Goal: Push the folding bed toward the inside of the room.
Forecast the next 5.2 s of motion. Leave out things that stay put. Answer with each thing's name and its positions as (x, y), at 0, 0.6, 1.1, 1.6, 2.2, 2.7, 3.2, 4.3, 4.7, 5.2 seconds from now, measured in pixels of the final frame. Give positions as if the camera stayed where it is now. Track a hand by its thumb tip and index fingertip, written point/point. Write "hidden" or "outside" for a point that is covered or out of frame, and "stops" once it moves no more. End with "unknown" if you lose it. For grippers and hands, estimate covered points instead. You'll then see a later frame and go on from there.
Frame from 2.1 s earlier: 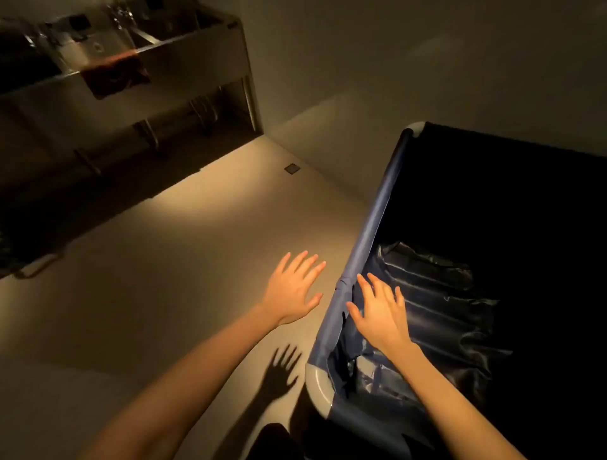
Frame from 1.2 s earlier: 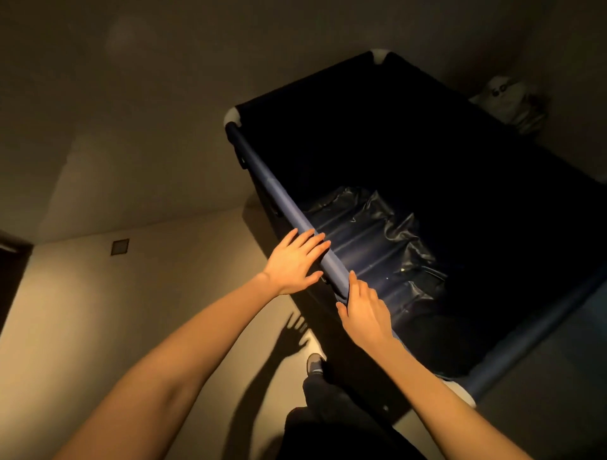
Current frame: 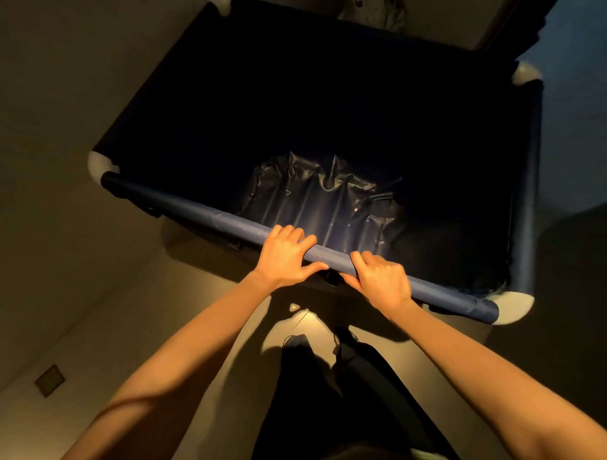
blue fabric cart (folding bed): (332, 166) (309, 174) (277, 218) (240, 255) (221, 285) (223, 312) (234, 311) (297, 274) (306, 264) (288, 252)
left hand: (326, 260)/(309, 240) (353, 277)/(328, 261) (346, 322)/(317, 314) (344, 356)/(312, 353) (361, 374)/(335, 377) (384, 373)/(355, 377) (387, 382)/(359, 377) (455, 191)/(424, 195) (426, 153)/(396, 160) (381, 138)/(359, 154)
right hand: (347, 275)/(359, 259) (373, 282)/(379, 264) (367, 321)/(369, 304) (361, 348)/(360, 325) (376, 355)/(362, 334) (398, 358)/(380, 331) (403, 359)/(386, 330) (464, 144)/(448, 137) (423, 118)/(408, 112) (362, 121)/(341, 125)

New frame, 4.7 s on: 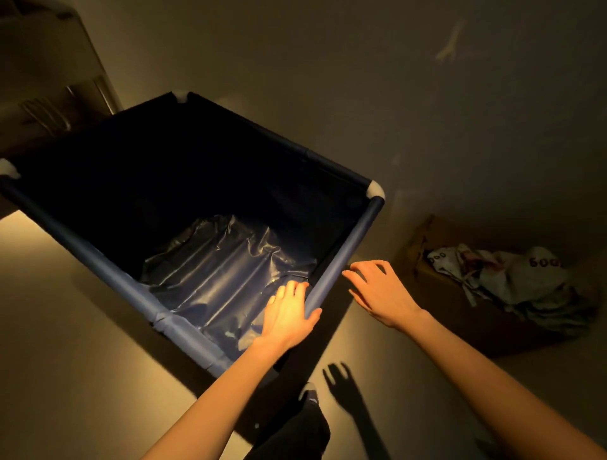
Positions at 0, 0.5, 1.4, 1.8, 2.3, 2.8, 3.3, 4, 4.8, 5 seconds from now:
blue fabric cart (folding bed): (204, 228) (228, 221) (253, 196) (239, 190) (224, 185) (221, 174) (242, 185) (248, 191) (236, 191) (230, 202)
left hand: (318, 305)/(306, 280) (335, 276)/(316, 263) (332, 268)/(313, 273) (321, 254)/(305, 260) (311, 237)/(296, 243) (307, 229)/(291, 240) (325, 233)/(309, 244) (338, 223)/(323, 233) (326, 202)/(317, 219) (323, 197)/(317, 215)
right hand: (355, 295)/(350, 275) (350, 260)/(339, 244) (343, 255)/(336, 245) (328, 245)/(319, 231) (316, 229)/(308, 216) (308, 218)/(301, 209) (327, 215)/(314, 216) (337, 211)/(322, 207) (322, 190)/(308, 187) (315, 194)/(300, 188)

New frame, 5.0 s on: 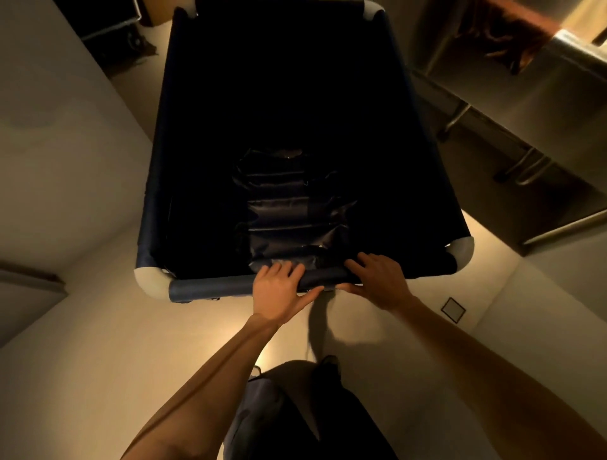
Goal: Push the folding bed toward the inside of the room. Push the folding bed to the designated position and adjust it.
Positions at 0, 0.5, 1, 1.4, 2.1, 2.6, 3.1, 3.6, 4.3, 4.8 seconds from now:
blue fabric cart (folding bed): (294, 147) (289, 175) (313, 213) (331, 254) (366, 239) (374, 187) (366, 145) (352, 112) (326, 67) (307, 44)
left hand: (319, 282)/(298, 271) (337, 313)/(313, 302) (360, 380)/(335, 362) (363, 447)/(338, 423) (348, 398)/(325, 369) (355, 327)/(333, 306) (356, 267)/(335, 253) (364, 232)/(344, 223) (358, 175)/(342, 172) (348, 141)/(330, 141)
right hand: (339, 283)/(351, 264) (356, 305)/(369, 286) (380, 366)/(396, 341) (390, 441)/(406, 408) (368, 401)/(386, 383) (373, 330)/(388, 318) (374, 266)/(386, 255) (383, 228)/(389, 217) (376, 163)/(378, 161) (362, 131)/(362, 126)

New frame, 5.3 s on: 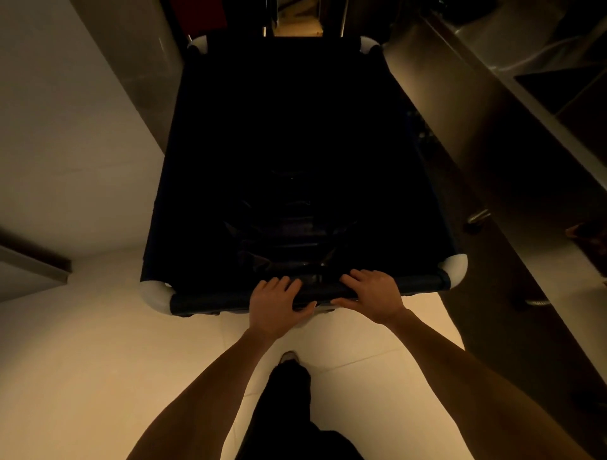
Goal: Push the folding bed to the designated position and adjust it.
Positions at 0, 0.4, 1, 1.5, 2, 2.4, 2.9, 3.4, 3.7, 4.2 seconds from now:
blue fabric cart (folding bed): (294, 171) (284, 142) (278, 106) (273, 81) (261, 63) (254, 46) (247, 31) (240, 13) (240, 5) outside
left hand: (312, 298)/(295, 287) (311, 261)/(297, 254) (304, 212)/(291, 207) (297, 181)/(284, 177) (291, 155)/(278, 154) (280, 133)/(268, 133) (271, 111)/(259, 113) (262, 91)/(252, 93) (258, 79)/(247, 81) (253, 66)/(244, 69)
right hand: (334, 292)/(344, 279) (333, 250)/(341, 243) (323, 198)/(331, 197) (316, 168)/(320, 166) (306, 146)/(312, 141) (294, 119)/(301, 124) (284, 97)/(290, 103) (274, 76)/(283, 85) (269, 64)/(276, 75) (264, 56)/(271, 66)

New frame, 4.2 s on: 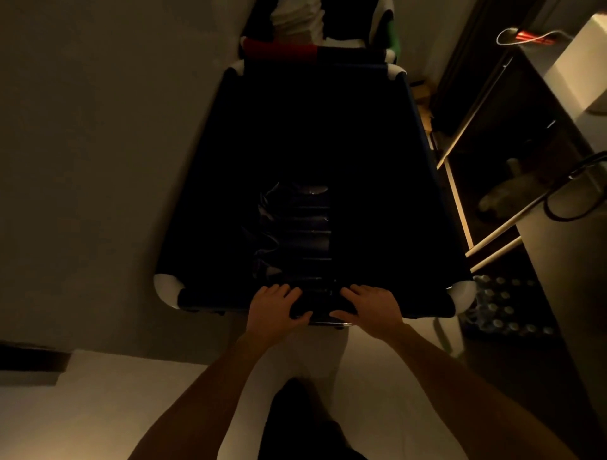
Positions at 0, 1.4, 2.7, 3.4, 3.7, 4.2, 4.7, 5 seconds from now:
blue fabric cart (folding bed): (315, 185) (309, 166) (300, 161) (305, 171) (304, 160) (301, 158) (313, 165) (319, 164)
left hand: (310, 309)/(296, 296) (299, 289)/(296, 268) (297, 275)/(280, 256) (292, 287)/(278, 267) (293, 271)/(281, 253) (294, 269)/(279, 250) (344, 269)/(327, 254) (350, 270)/(338, 255)
right hand: (330, 308)/(342, 293) (343, 300)/(347, 279) (314, 278)/(323, 256) (317, 290)/(326, 271) (315, 273)/(325, 258) (317, 273)/(327, 252) (371, 272)/(379, 256) (377, 273)/(380, 258)

